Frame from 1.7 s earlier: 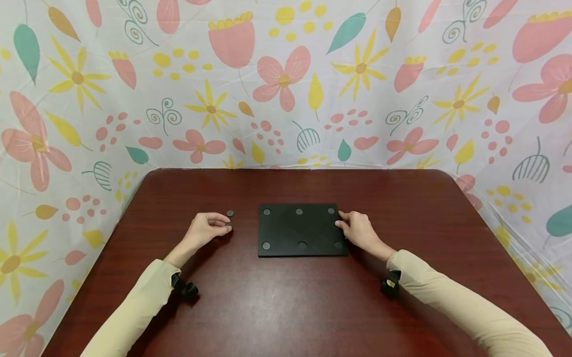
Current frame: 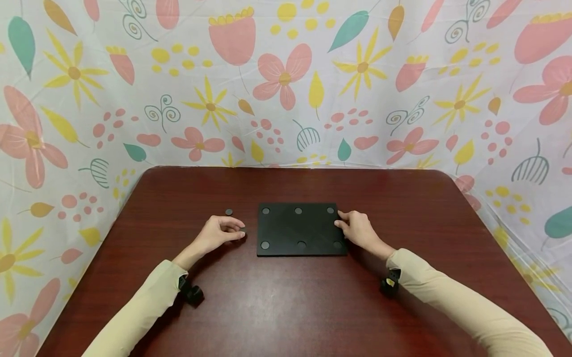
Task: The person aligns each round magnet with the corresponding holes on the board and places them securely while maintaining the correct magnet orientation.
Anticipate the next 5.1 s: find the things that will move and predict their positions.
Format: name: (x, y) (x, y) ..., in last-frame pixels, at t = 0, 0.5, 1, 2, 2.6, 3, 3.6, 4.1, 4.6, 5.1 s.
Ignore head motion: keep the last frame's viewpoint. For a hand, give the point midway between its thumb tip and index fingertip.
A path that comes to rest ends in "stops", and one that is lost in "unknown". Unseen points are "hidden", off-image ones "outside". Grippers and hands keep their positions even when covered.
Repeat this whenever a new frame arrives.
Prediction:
small round gray magnet: (243, 230) (248, 231) (256, 233) (257, 234) (261, 237) (265, 238) (266, 238) (267, 235) (271, 236) (274, 236)
left hand: (253, 231) (259, 233) (266, 236) (268, 237) (272, 240) (275, 241) (275, 240) (277, 238) (281, 238) (284, 238)

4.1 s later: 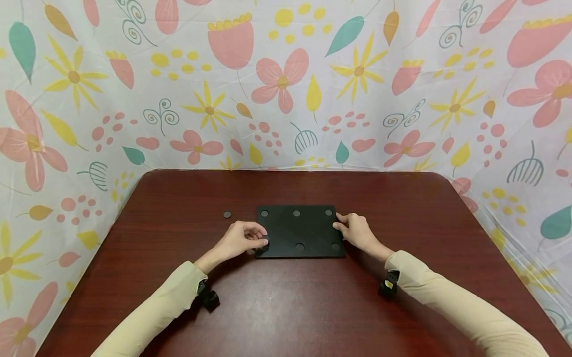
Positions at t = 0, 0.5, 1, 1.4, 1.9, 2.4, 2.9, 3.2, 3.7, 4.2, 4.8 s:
small round gray magnet: (265, 237) (269, 238) (272, 238) (272, 237) (275, 239) (278, 238) (279, 239) (281, 239) (282, 237) (286, 235) (289, 238)
left hand: (275, 240) (279, 240) (282, 240) (282, 240) (286, 241) (289, 241) (290, 242) (291, 242) (293, 239) (297, 237) (301, 240)

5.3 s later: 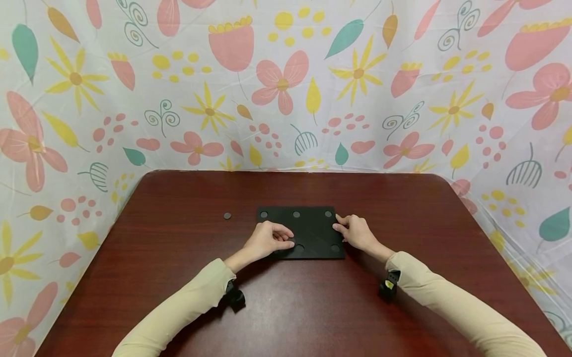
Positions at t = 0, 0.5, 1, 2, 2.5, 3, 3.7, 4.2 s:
small round gray magnet: (291, 240) (293, 241) (295, 243) (299, 246) stops
left hand: (303, 242) (304, 243) (307, 246) (310, 248) (309, 248) (306, 246) (295, 237) (287, 232)

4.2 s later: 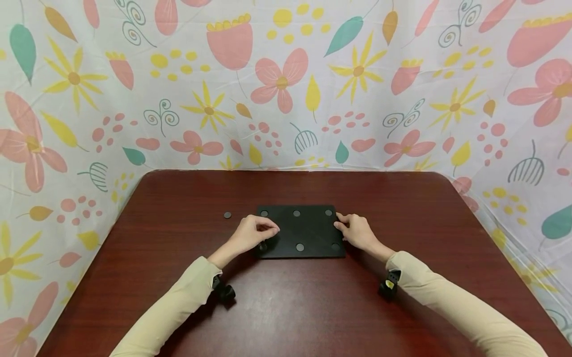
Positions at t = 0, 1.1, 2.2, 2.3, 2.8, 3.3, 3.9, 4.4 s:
left hand: (287, 231) (268, 223) (253, 220) (251, 219) (244, 218) (239, 218) stops

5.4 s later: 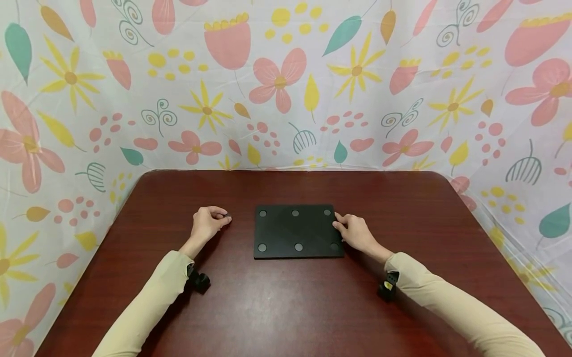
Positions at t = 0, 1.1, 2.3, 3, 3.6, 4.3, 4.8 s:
small round gray magnet: (227, 215) (233, 216) (243, 218) (247, 220) (256, 223) (266, 225) (269, 226)
left hand: (238, 216) (244, 218) (254, 218) (258, 221) (268, 225) (277, 227) (280, 228)

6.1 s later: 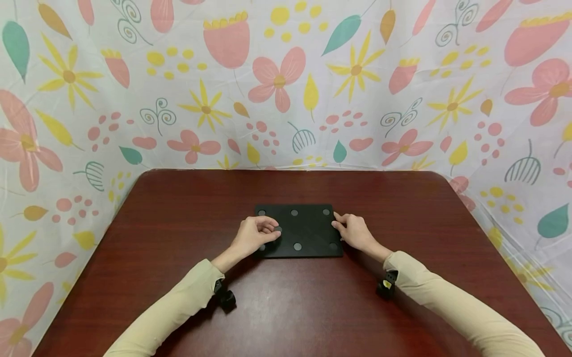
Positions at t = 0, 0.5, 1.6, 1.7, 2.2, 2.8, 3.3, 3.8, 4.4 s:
small round gray magnet: (278, 229) (282, 232) (295, 236) (297, 237) (306, 240) (313, 241) (318, 240) (321, 239) (324, 239)
left hand: (289, 230) (293, 233) (307, 238) (309, 239) (318, 242) (325, 242) (329, 241) (333, 239) (336, 240)

